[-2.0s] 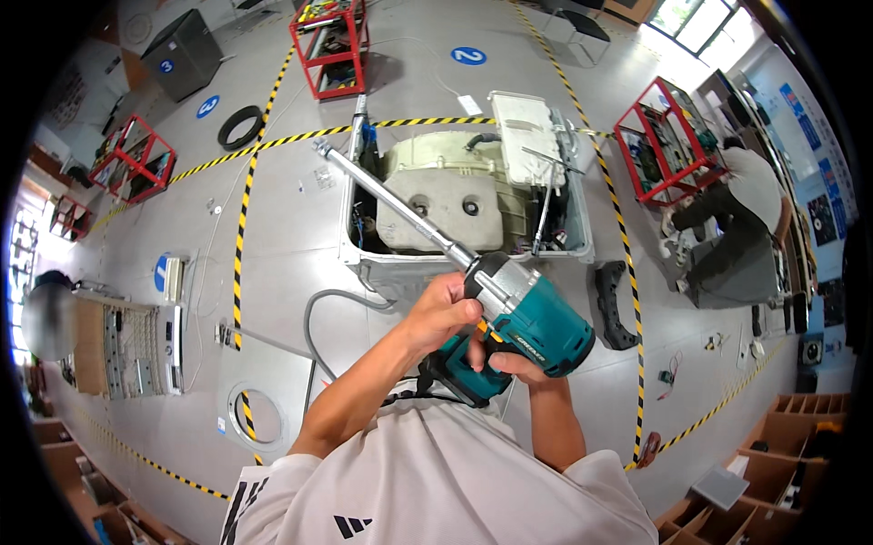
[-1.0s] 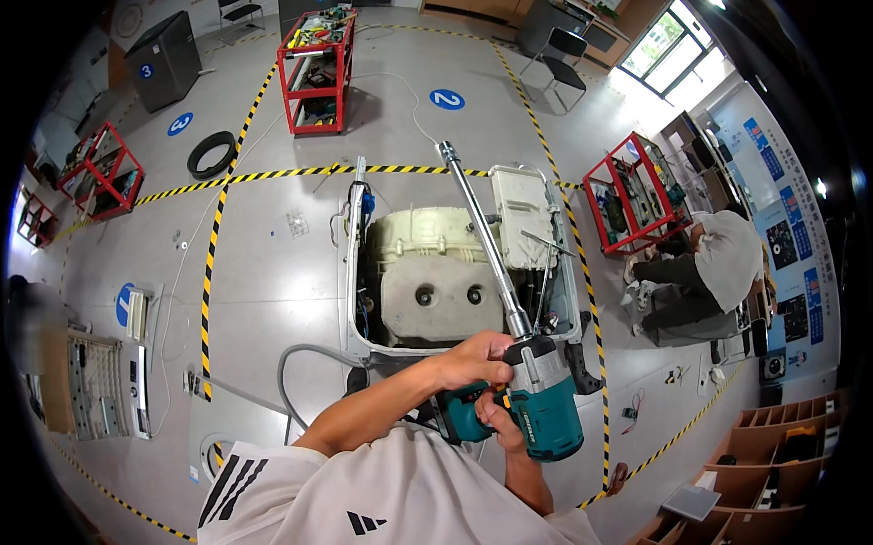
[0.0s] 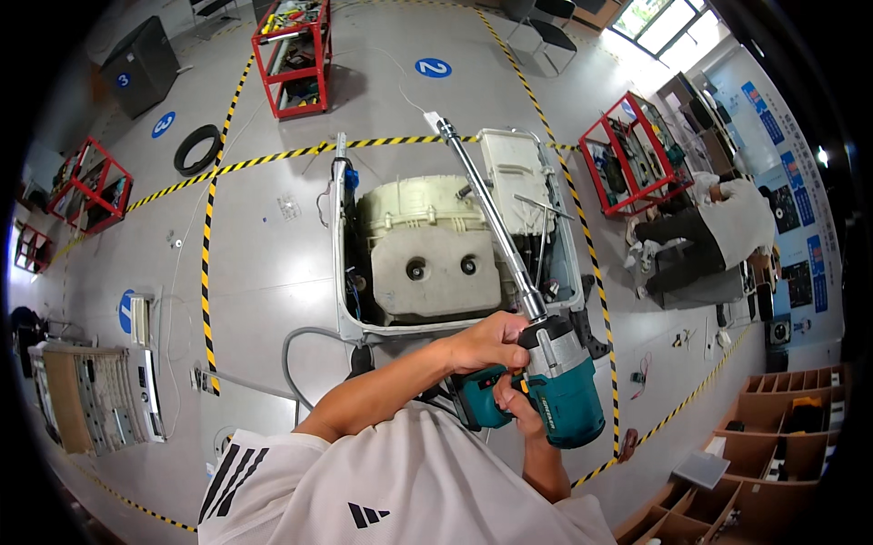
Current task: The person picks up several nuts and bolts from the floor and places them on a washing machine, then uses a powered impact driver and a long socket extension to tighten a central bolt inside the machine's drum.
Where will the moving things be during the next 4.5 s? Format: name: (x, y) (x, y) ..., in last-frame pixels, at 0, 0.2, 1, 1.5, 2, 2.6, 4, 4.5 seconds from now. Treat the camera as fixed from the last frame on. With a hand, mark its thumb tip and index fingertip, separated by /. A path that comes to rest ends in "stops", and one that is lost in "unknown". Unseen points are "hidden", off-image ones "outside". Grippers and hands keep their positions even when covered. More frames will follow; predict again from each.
teal impact driver with long socket extension: (557, 371) (569, 382) (601, 375) (593, 330) (599, 314) (597, 277) (593, 290) (593, 285)
left hand: (525, 358)/(543, 354) (538, 367)/(558, 368) (560, 363)/(596, 355) (540, 319)/(589, 321) (488, 267)/(506, 271) (488, 260)/(499, 272) (573, 353)/(586, 326) (575, 346)/(586, 320)
right hand: (503, 388)/(503, 385) (515, 401)/(516, 399) (578, 416)/(580, 409) (572, 375)/(574, 372) (579, 359)/(572, 338) (572, 318)/(565, 311) (578, 349)/(572, 339) (580, 345)/(572, 339)

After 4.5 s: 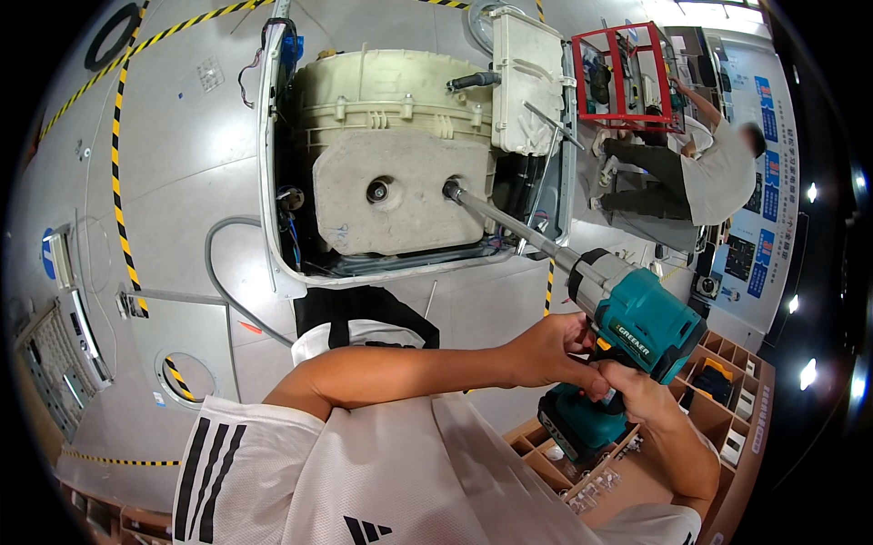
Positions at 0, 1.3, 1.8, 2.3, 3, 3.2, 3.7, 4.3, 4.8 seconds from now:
teal impact driver with long socket extension: (633, 309) (639, 300) (640, 299) (639, 301) (642, 300) (639, 304) (652, 324) (644, 384) (601, 415)
left hand: (601, 392)/(611, 346) (609, 381)/(622, 333) (609, 383)/(621, 333) (613, 384)/(620, 334) (614, 382)/(619, 331) (613, 384)/(618, 335) (616, 402)/(628, 350) (448, 199)/(443, 194) (438, 188)/(434, 183)
right hand: (597, 371)/(590, 359) (612, 360)/(600, 362) (611, 361)/(601, 359) (609, 361)/(600, 349) (610, 357)/(599, 361) (608, 359)/(593, 363) (613, 385)/(607, 370) (603, 415)/(602, 384) (571, 434)/(567, 406)

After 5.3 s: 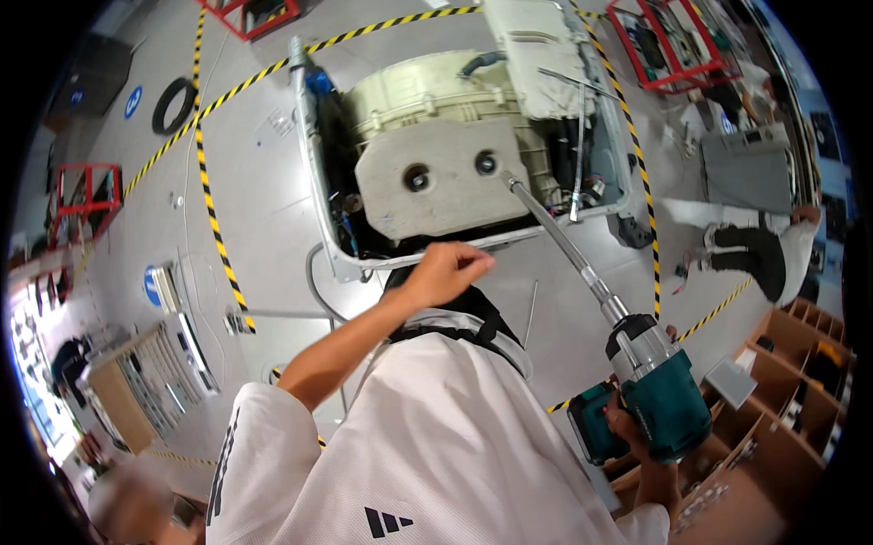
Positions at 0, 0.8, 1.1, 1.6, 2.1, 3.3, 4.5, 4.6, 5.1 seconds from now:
teal impact driver with long socket extension: (652, 384) (576, 323) (580, 295) (565, 197) (562, 184) (556, 231) (559, 209) (566, 209) (563, 230)
left hand: (492, 265)/(488, 264) (434, 199)/(465, 208) (428, 189)/(456, 198) (437, 197)/(475, 215) (439, 201)/(421, 177) (520, 359)/(573, 309) (520, 356)/(575, 265) (532, 339)/(580, 262) (525, 353)/(573, 275)
right hand: (630, 382)/(632, 375) (539, 375)/(536, 352) (535, 371)/(539, 328) (525, 292)/(543, 300) (503, 281)/(526, 283) (525, 332)/(520, 306) (535, 317)/(522, 275) (540, 310)/(529, 273) (542, 326)/(520, 280)

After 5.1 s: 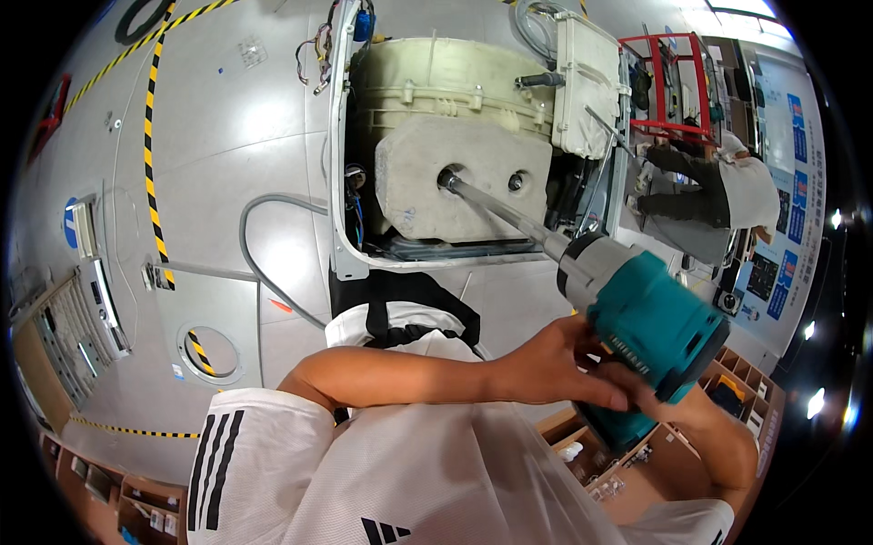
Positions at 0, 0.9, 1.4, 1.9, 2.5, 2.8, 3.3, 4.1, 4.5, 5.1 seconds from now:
teal impact driver with long socket extension: (641, 311) (645, 305) (648, 304) (646, 306) (679, 377) (663, 416) (636, 424) (567, 394) (508, 372) (487, 362)
left hand: (618, 404)/(629, 338) (618, 402)/(628, 331) (620, 399)/(632, 329) (616, 406)/(633, 335) (434, 201)/(434, 201) (436, 183)/(432, 184) (424, 172)/(421, 172) (406, 225)/(429, 190) (294, 274)/(285, 249) (302, 325)/(288, 310)
right hand: (605, 375)/(594, 337) (608, 370)/(600, 349) (607, 369)/(600, 343) (611, 367)/(599, 338) (634, 410)/(635, 374) (621, 429)/(627, 394) (607, 433)/(610, 410) (550, 396)/(549, 389) (493, 385)/(493, 383) (478, 381)/(480, 382)

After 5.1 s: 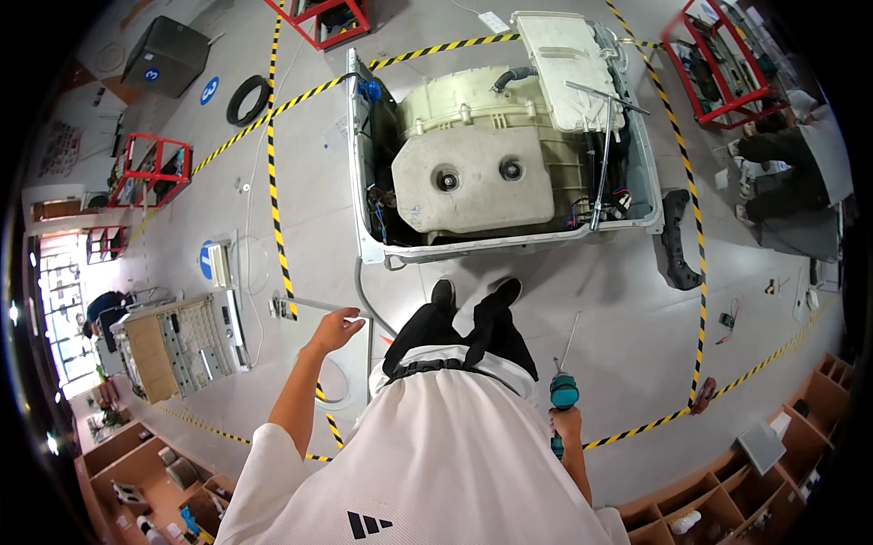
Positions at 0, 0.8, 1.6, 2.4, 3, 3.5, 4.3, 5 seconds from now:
teal impact driver with long socket extension: (563, 391) (510, 443) (537, 432) (590, 440) (701, 346) (729, 259) (720, 123) (640, 21)
metal T-handle socket wrench: (604, 157) (604, 157) (604, 157) (604, 157) (600, 130) (615, 126) (590, 175) (597, 81)
left hand: (361, 321)/(355, 311) (339, 333)/(341, 336) (415, 320)/(408, 336) (632, 201)/(624, 212) (608, 143)/(603, 149) (641, 147)/(634, 156) (602, 151)/(595, 166) (604, 62)/(612, 82)
right hand: (551, 412)/(555, 413) (484, 449)/(485, 458) (521, 444)/(520, 447) (568, 442)/(568, 442) (691, 357)/(689, 357) (728, 277)/(729, 278) (725, 138)/(726, 141) (653, 30)/(655, 31)

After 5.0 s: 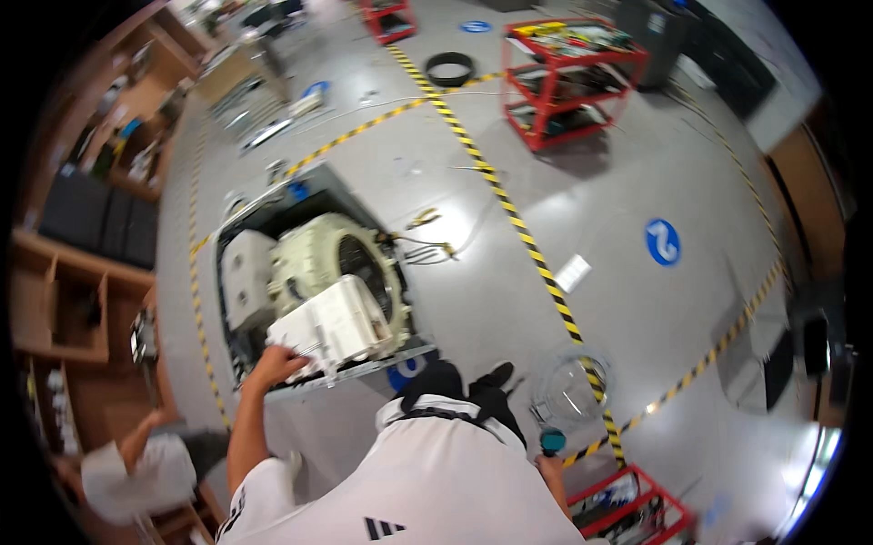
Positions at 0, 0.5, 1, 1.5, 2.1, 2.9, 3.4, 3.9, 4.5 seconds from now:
teal impact driver with long socket extension: (552, 441) (593, 393) (589, 274) (565, 212) (540, 181) (540, 179) (540, 180) (533, 185) (538, 187)
metal T-handle socket wrench: (293, 354) (317, 377) (330, 370) (387, 411) (385, 386) (397, 388) (389, 371) (387, 366) (383, 377)
left hand: (307, 361)/(294, 367) (331, 367)/(324, 382) (335, 347)/(336, 366) (381, 383)/(390, 395) (369, 367)/(382, 370) (369, 377)/(360, 375) (353, 356)/(348, 357) (352, 353)/(348, 354) (347, 359)/(347, 360)
right hand: (539, 458)/(540, 461) (582, 403)/(583, 404) (589, 296)/(590, 297) (578, 227)/(577, 227) (556, 206)/(560, 206) (547, 207)/(552, 207) (548, 210)/(554, 209) stops

